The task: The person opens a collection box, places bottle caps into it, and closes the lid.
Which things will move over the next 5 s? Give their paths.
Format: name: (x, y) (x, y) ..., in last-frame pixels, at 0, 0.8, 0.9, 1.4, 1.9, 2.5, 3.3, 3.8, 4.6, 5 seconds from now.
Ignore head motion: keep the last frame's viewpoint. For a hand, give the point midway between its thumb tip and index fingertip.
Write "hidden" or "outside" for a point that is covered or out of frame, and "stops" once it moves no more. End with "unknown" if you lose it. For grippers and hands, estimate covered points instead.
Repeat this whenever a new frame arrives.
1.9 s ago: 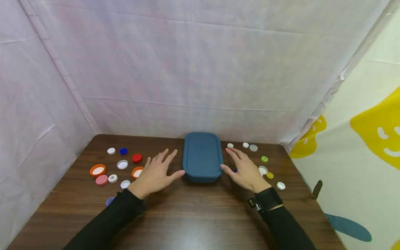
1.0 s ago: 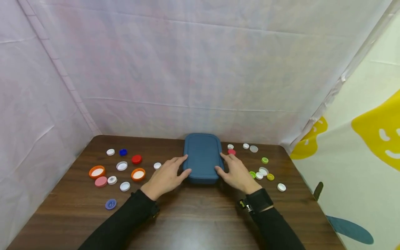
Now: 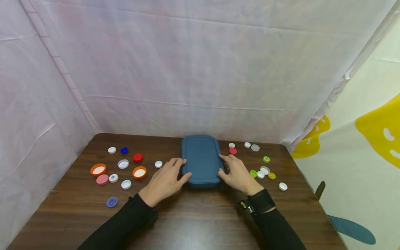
blue-gray plastic box: (202, 185) (202, 193) (202, 194) (200, 205) (196, 205) (193, 206) (196, 206) (192, 208) stops
blue-gray plastic lid: (202, 159) (200, 165) (199, 166) (198, 174) (196, 184) stops
left hand: (186, 167) (184, 164) (183, 163) (178, 160) (172, 164) (166, 172) (167, 175) (164, 179) (164, 179) (167, 180)
right hand: (217, 161) (217, 165) (216, 166) (215, 170) (213, 171) (215, 166) (208, 172) (206, 205) stops

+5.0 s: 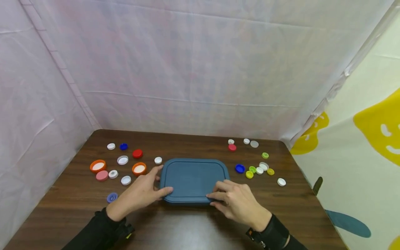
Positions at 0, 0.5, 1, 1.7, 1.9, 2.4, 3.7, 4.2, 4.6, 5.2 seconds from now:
blue-gray plastic box: (193, 203) (181, 202) (178, 201) (181, 200) (183, 198) (193, 190) (195, 184) (197, 189) stops
blue-gray plastic lid: (194, 180) (195, 179) (195, 178) (196, 176) (196, 173) (197, 166) (212, 134) (211, 144) (204, 150) (196, 151)
right hand: (207, 201) (185, 199) (180, 198) (182, 192) (184, 187) (192, 172) (225, 139) (229, 142) (225, 149) (220, 156)

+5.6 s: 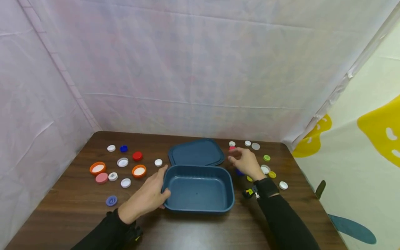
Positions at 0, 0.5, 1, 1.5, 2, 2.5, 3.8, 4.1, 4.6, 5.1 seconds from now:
blue bottle cap: (239, 172) (239, 172) (239, 172) (240, 170) (240, 169) (233, 161) (212, 193) stops
right hand: (227, 155) (234, 154) (233, 166) (234, 171) (233, 170) (226, 164) (207, 189) (208, 182) (213, 167) (224, 154)

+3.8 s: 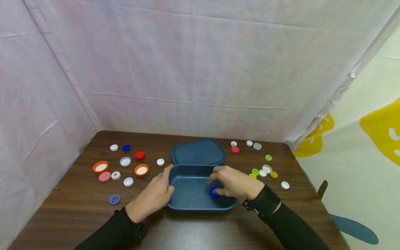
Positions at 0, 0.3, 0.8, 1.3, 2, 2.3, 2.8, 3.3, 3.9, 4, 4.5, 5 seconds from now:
pinkish-red bottle cap: (234, 149) (234, 149) (234, 149) (234, 149) (234, 149) (234, 149) (234, 150) (236, 151) (234, 150) (232, 149) (223, 156) (214, 173)
right hand: (209, 188) (210, 182) (215, 166) (225, 153) (231, 149) (230, 149) (229, 151) (230, 152) (229, 151) (227, 151) (217, 157) (208, 175)

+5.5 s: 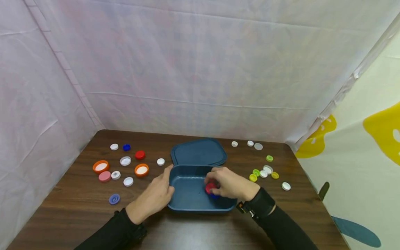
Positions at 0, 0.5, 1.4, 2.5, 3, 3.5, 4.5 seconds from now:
right hand: (206, 187) (206, 184) (220, 157) (229, 145) (229, 146) (229, 149) (226, 150)

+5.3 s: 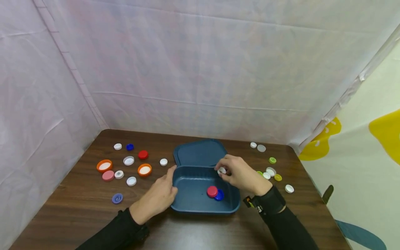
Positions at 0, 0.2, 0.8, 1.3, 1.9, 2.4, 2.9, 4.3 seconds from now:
white bottle cap: (222, 171) (219, 175) (213, 187) (188, 188) stops
right hand: (216, 173) (213, 178) (208, 190) (207, 190) (211, 183) (221, 171) (233, 155) (244, 148)

